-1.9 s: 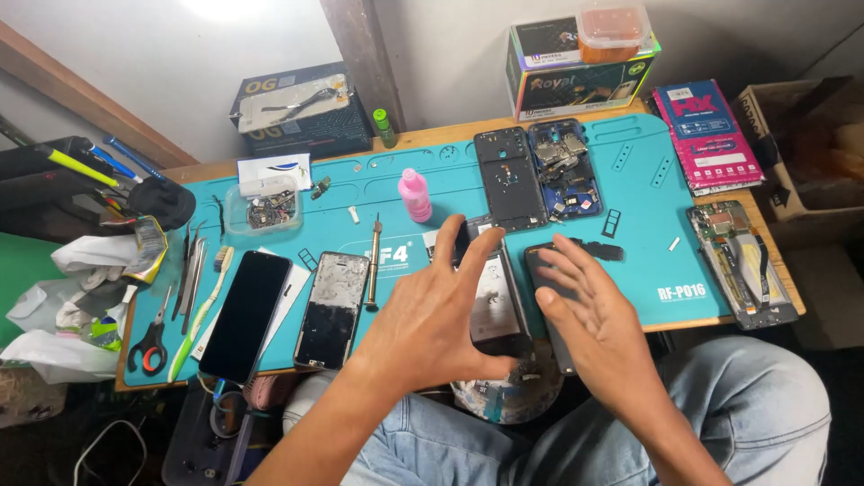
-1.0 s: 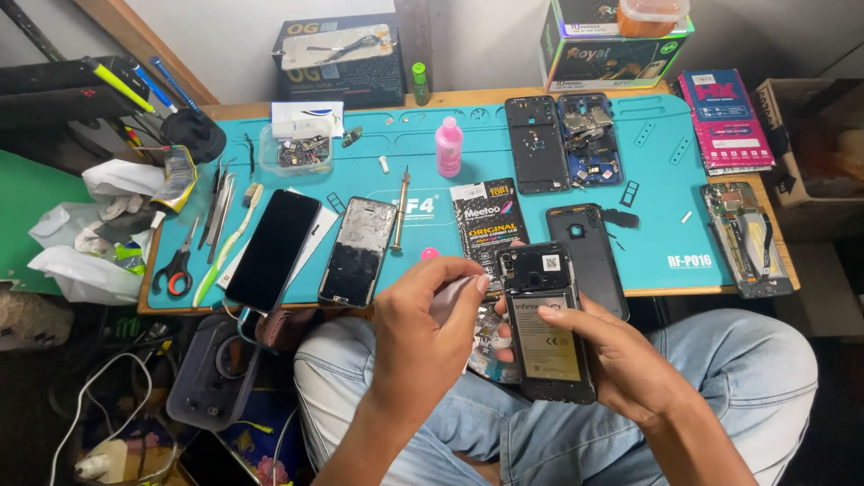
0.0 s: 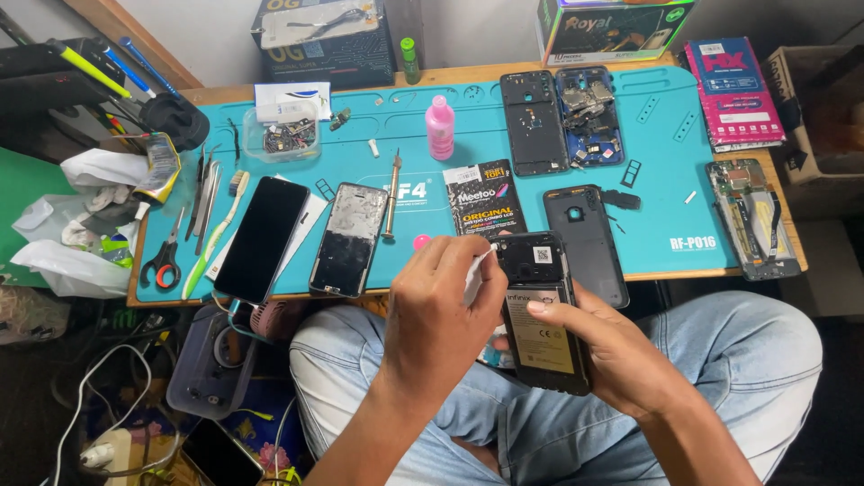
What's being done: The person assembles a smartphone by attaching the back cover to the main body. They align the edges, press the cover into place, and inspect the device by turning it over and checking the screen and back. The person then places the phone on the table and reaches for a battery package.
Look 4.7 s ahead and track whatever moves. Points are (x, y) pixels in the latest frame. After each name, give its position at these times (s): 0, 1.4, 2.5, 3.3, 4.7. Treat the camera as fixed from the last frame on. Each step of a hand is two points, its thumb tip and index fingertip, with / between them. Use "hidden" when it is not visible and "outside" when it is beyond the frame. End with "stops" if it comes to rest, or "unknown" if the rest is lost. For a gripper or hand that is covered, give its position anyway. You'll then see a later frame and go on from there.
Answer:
smartphone main body with battery: (540, 313) (539, 310) (536, 296) (535, 303) (488, 292)
white tissue: (475, 274) (471, 291) (470, 280) hidden (175, 212)
left hand: (482, 254)/(485, 256) (480, 258)/(481, 267) (484, 263)/(489, 265) (489, 255)/(485, 269) (532, 401)/(536, 307)
right hand: (535, 304)/(511, 278) (532, 309)/(513, 280) (527, 309)/(505, 244) (531, 317)/(505, 282) (540, 237)/(472, 240)

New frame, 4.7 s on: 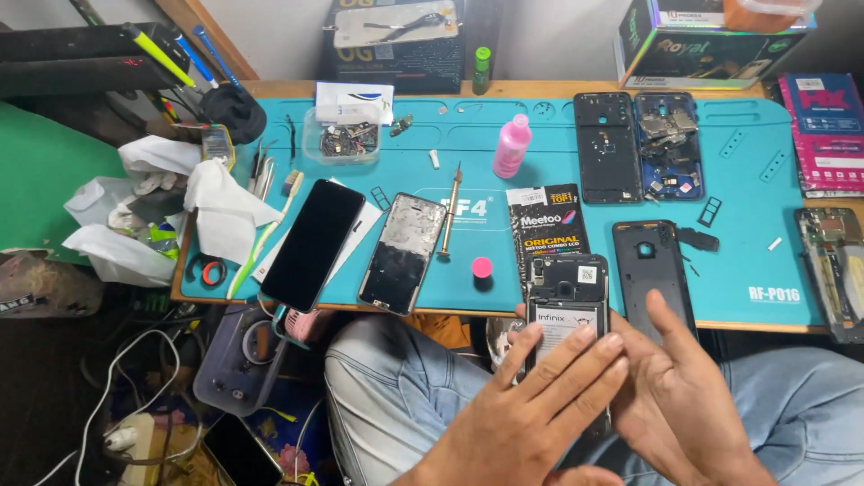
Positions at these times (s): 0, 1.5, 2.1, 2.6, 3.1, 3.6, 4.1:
smartphone main body with battery: (567, 337) (546, 336) (580, 248) (568, 251) (569, 249) (574, 241) (574, 241)
black phone back cover: (653, 281) (653, 281) (653, 281) (663, 288) (840, 282) outside (842, 328)
left hand: (626, 477)/(624, 363) (539, 348)/(531, 320) (586, 270)/(556, 247) (570, 268)/(538, 244) (564, 268)/(532, 273) (679, 256)/(686, 246) (720, 227)/(729, 216)
right hand: (632, 285)/(549, 278) (665, 297)/(648, 288) (689, 319)/(717, 280) (716, 325)/(709, 316) outside outside outside

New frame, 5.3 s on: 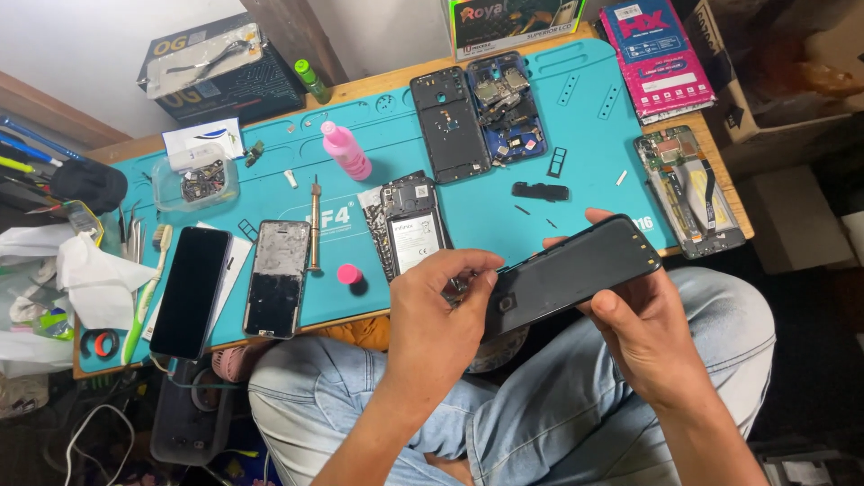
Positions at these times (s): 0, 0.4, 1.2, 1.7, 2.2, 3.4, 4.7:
black phone back cover: (567, 277) (570, 278) (583, 287) (581, 295) (586, 299) (663, 272) (573, 295)
left hand: (487, 274)/(503, 267) (502, 273)/(496, 265) (515, 271)/(526, 266) (511, 294)/(525, 295) (521, 287)/(532, 283) (542, 196)/(551, 205) (522, 266)/(530, 269)
right hand: (599, 295)/(589, 216) (590, 301)/(587, 218) (620, 302)/(589, 224) (621, 314)/(583, 226) (631, 311)/(586, 227) (699, 286)/(663, 226) (615, 303)/(583, 231)

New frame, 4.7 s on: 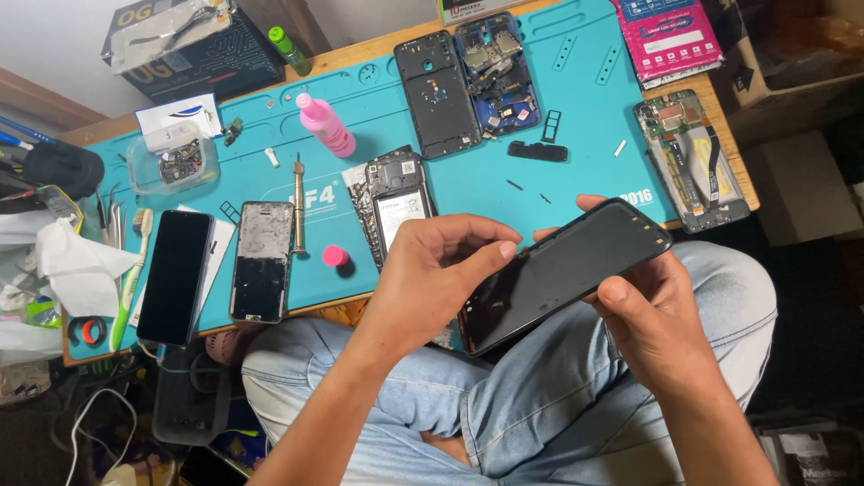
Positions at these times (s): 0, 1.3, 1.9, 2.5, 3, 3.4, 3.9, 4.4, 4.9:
black phone back cover: (563, 275) (563, 296) (552, 299) (550, 293) (564, 287) (522, 265) (425, 313) (448, 302) (436, 304)
left hand: (511, 245)/(521, 248) (524, 278)/(520, 265) (500, 282)/(514, 275) (503, 277)/(517, 271) (499, 274)/(497, 287) (417, 287)/(432, 238) (415, 321)/(410, 337) (445, 321)/(445, 309) (445, 299)/(453, 284)
right hand: (609, 284)/(578, 206) (614, 304)/(570, 211) (586, 313)/(559, 220) (581, 300)/(559, 220) (607, 289)/(577, 223) (565, 298)/(567, 249) (476, 342)/(486, 307) (464, 352)/(495, 247) (453, 350)/(492, 243)

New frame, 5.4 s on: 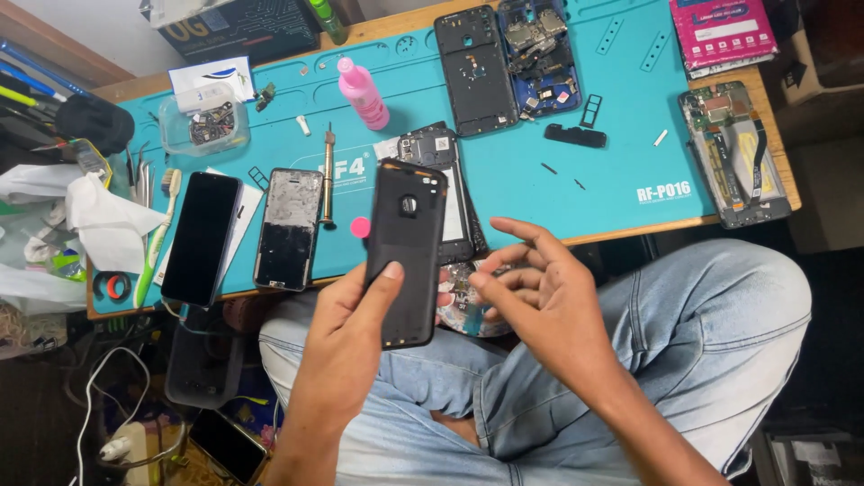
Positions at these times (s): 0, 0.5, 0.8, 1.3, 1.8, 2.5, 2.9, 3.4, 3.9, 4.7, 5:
smartphone main body with battery: (447, 189) (425, 192) (430, 189) (470, 257) (468, 271) (461, 276) (457, 275) (459, 271) (436, 285) (449, 319) (446, 320)
black phone back cover: (404, 254) (300, 296) (286, 309) (314, 294) (384, 275) (393, 275) (383, 282) (404, 275) (429, 284) (444, 321) (441, 322)
left hand: (397, 263)/(434, 256) (299, 305)/(334, 285) (281, 319)/(324, 298) (273, 310)/(348, 283) (355, 294)/(403, 257) (360, 303)/(389, 257) (360, 304)/(398, 243) (405, 316)/(398, 250) (437, 323)/(389, 254) (393, 222)/(419, 232) (390, 222)/(403, 248)
right hand: (478, 279)/(490, 223) (394, 219)/(459, 180) (392, 219)/(456, 175) (466, 271)/(450, 218) (468, 284)/(479, 217) (463, 283)/(463, 225) (455, 284)/(458, 223) (450, 278)/(451, 225) (430, 287)/(438, 224) (451, 301)/(446, 246) (451, 301)/(444, 250)

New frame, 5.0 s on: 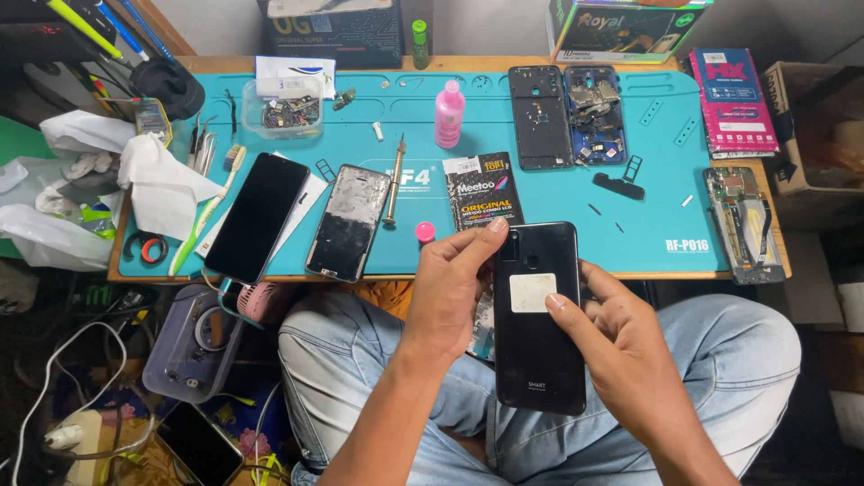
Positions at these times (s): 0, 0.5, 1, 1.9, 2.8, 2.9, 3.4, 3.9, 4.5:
smartphone main body with battery: (537, 317) (530, 331) (558, 306) (606, 259) (563, 282) (563, 281) (560, 302) (565, 306) (565, 284)
black phone back cover: (537, 317) (530, 331) (558, 306) (606, 259) (563, 271) (563, 270) (565, 291) (570, 296) (568, 278)
left hand: (506, 221)/(517, 245) (542, 234)/(542, 247) (515, 266)/(522, 274) (588, 359)/(549, 277) (478, 277)/(482, 252) (475, 276)/(480, 251) (524, 296)/(526, 286) (550, 299)/(557, 291) (499, 282)/(496, 261)
right hand: (551, 299)/(535, 256) (537, 312)/(520, 270) (573, 286)/(557, 245) (632, 240)/(618, 204) (595, 296)/(613, 267) (594, 295)/(612, 265) (587, 315)/(596, 288) (580, 320)/(591, 293) (598, 304)/(615, 281)

